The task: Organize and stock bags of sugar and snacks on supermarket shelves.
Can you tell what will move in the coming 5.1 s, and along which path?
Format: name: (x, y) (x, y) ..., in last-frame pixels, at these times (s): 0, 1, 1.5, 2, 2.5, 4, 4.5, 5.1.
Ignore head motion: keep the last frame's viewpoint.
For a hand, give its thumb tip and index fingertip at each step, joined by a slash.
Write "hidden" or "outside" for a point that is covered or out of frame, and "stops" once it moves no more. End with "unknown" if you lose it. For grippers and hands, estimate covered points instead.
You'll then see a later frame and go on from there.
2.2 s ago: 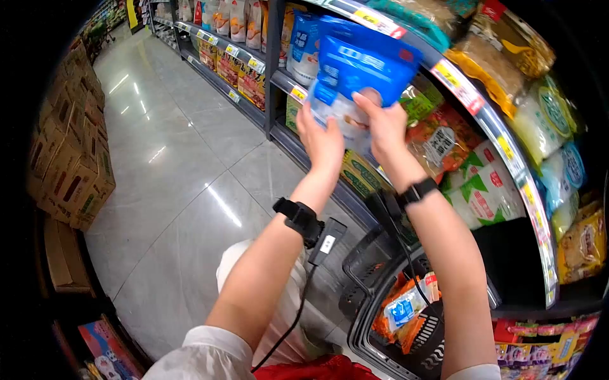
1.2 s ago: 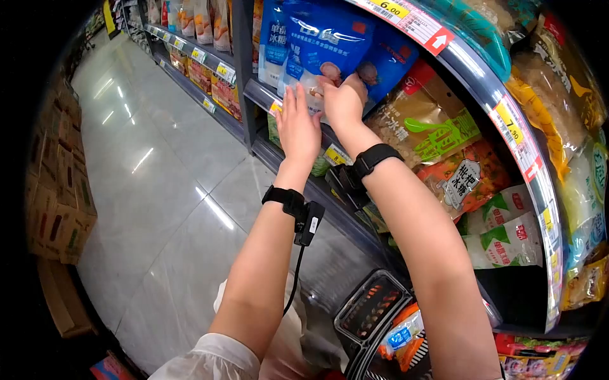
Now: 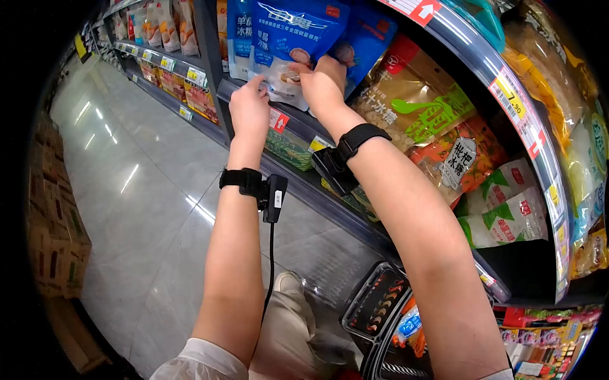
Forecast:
blue rock sugar bag: (295, 47) (301, 35) (297, 38) (294, 52) stops
dark gray shopping basket: (411, 337) (411, 337) (411, 337) (411, 337) (429, 332) (417, 325) (417, 325) (431, 331)
left hand: (265, 95)/(262, 74) (296, 80)/(279, 49) (310, 101)/(289, 69) (385, 176)/(379, 140) (460, 314)/(460, 301) (446, 287)/(450, 275) (449, 294)/(450, 278) (429, 315)/(422, 309)
right hand: (289, 60)/(305, 62) (301, 55)/(308, 66) (356, 141)/(372, 158) (461, 310)/(460, 304) (447, 348)/(445, 343) (487, 323)/(499, 312) (481, 330)/(493, 315) (490, 327)/(496, 317)

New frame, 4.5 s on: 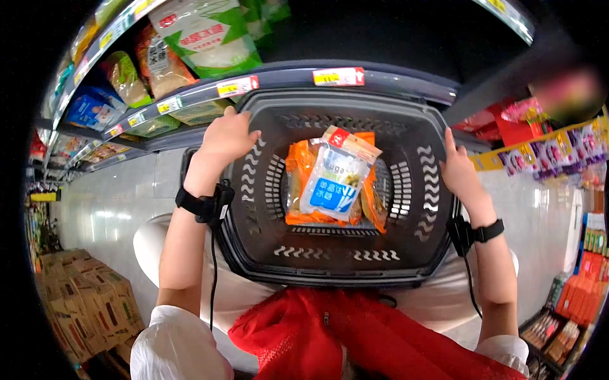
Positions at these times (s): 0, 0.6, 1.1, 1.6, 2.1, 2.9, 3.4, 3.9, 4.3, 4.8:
dark gray shopping basket: (338, 188) (346, 190) (351, 198) (353, 189) stops
white and blue sugar cane bag: (338, 175) (339, 176) (375, 162) (365, 164) (386, 155) (386, 140) (391, 147) (400, 157) (409, 165) (186, 109)
left hand: (256, 130)/(250, 113) (332, 169)/(324, 166) (354, 166)/(350, 162) (332, 158)/(346, 154) (369, 208)/(375, 173) (365, 217)/(358, 173) (367, 220)/(365, 177) (366, 231)/(358, 177) (347, 245)/(334, 171) (140, 203)/(137, 154)
right hand: (444, 161)/(450, 128) (425, 145)/(430, 124) (458, 141)/(467, 111) (404, 184)/(382, 178) (404, 198)/(398, 167) (401, 218)/(414, 163) (407, 214)/(407, 169) (406, 214)/(401, 173) (396, 219)/(396, 153) (182, 168)/(199, 99)

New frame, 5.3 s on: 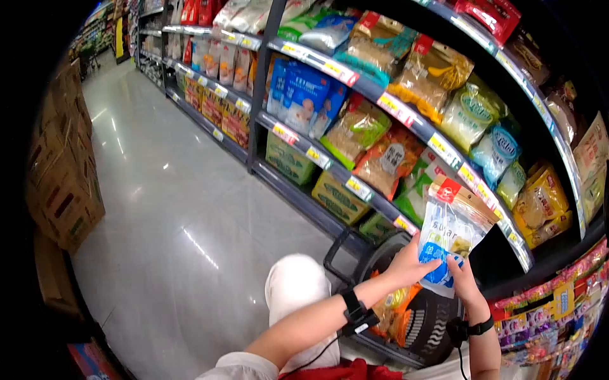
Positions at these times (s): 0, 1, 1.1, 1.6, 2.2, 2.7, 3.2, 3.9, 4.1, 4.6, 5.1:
white and blue sugar cane bag: (450, 236) (474, 284) (472, 279) (462, 265) (465, 269) (467, 269) (457, 270) (444, 283) (440, 292) (437, 302) (433, 302)
left hand: (437, 258)/(432, 233) (453, 292)/(455, 283) (446, 285)/(449, 279) (442, 274)/(444, 269) (451, 280)/(452, 265) (450, 273)/(452, 266) (443, 274)/(444, 268) (440, 288)/(440, 281) (437, 296)/(435, 289) (433, 309)/(417, 306) (431, 309)/(414, 306)
right hand: (447, 257)/(447, 245) (475, 305)/(463, 303) (479, 300)/(466, 298) (477, 284)/(464, 276) (460, 288)/(464, 280) (466, 285)/(473, 272) (445, 299)/(458, 280) (439, 307)/(442, 294) (432, 313)/(435, 303) (428, 326)/(429, 318) (424, 321)/(425, 312)

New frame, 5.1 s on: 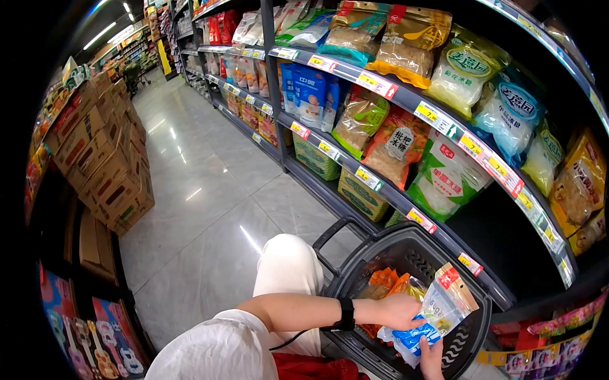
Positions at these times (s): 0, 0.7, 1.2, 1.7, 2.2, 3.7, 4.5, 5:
right hand: (422, 336)/(429, 325) (420, 341)/(426, 333) (420, 340)/(425, 331) (418, 341)/(427, 332) (418, 341)/(425, 332) (419, 341)/(425, 330) (416, 337)/(430, 331) (417, 338)/(429, 338)

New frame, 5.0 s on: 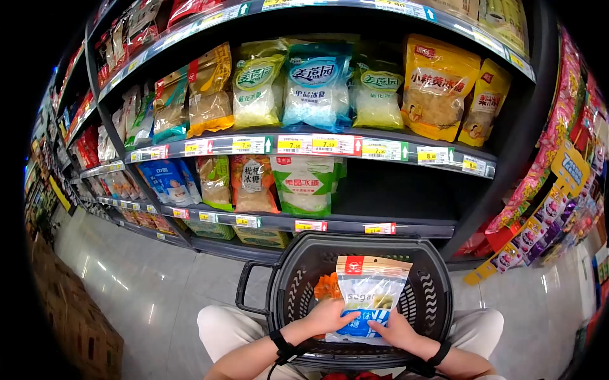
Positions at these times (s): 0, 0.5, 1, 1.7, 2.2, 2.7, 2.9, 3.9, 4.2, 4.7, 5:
white and blue sugar cane bag: (368, 296) (367, 297) (366, 298) (344, 283) (332, 297) (340, 286) (346, 283) stops
orange bag of yellow rock sugar: hidden hidden hidden (395, 321) (385, 324) (389, 307) (392, 282) (350, 271) (356, 270) (394, 295) (387, 303)
left hand: (355, 313)/(351, 302) (353, 313)/(348, 304) (356, 312)/(354, 303) (339, 289)/(336, 281) (325, 299)/(323, 292) (357, 307)/(357, 281) (377, 315)/(378, 270) (334, 262)/(345, 256) (343, 272)/(349, 262) (367, 295)/(358, 264) (382, 311)/(380, 293)
right hand: (369, 321)/(386, 311) (370, 321)/(385, 304) (370, 321)/(387, 303) (375, 294)/(381, 282) (378, 310)/(377, 311) (393, 289)/(391, 297) (417, 258)/(406, 263) (401, 268)/(385, 266) (382, 273)/(371, 274) (415, 272)/(411, 267) (412, 273)/(410, 266)

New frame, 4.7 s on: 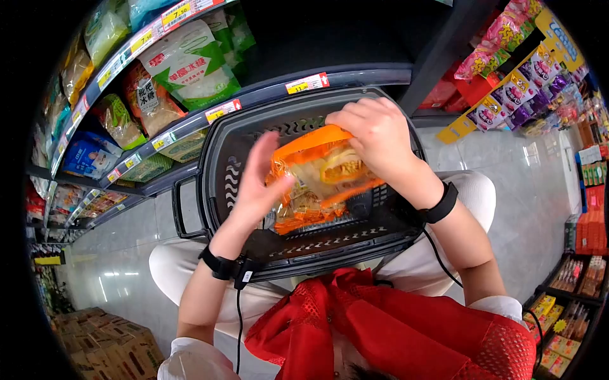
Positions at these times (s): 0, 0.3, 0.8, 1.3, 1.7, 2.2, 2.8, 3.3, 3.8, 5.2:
white and blue sugar cane bag: (259, 166) (259, 166) hidden hidden hidden (250, 213) (257, 189) (302, 28) (286, 12) (277, 27)
orange bag of yellow rock sugar: (326, 166) (323, 179) (300, 162) (297, 142) (290, 142) (185, 146) (137, 153) (191, 137) (246, 136) (256, 142)
left hand: (290, 174)/(270, 135) (321, 192)/(315, 166) (291, 176)/(290, 159) (281, 152)/(285, 138) (266, 151)/(275, 140) (173, 146)/(185, 135) (129, 162)/(140, 147) (173, 150)/(187, 138) (220, 141)/(228, 139) (226, 146)/(234, 145)
right hand: (349, 126)/(338, 118) (344, 127)/(337, 118) (312, 147)/(301, 145) (309, 117)/(327, 108) (319, 99)/(319, 108) (268, 198)/(258, 195) (274, 170)/(269, 171) outside outside (268, 7)/outside

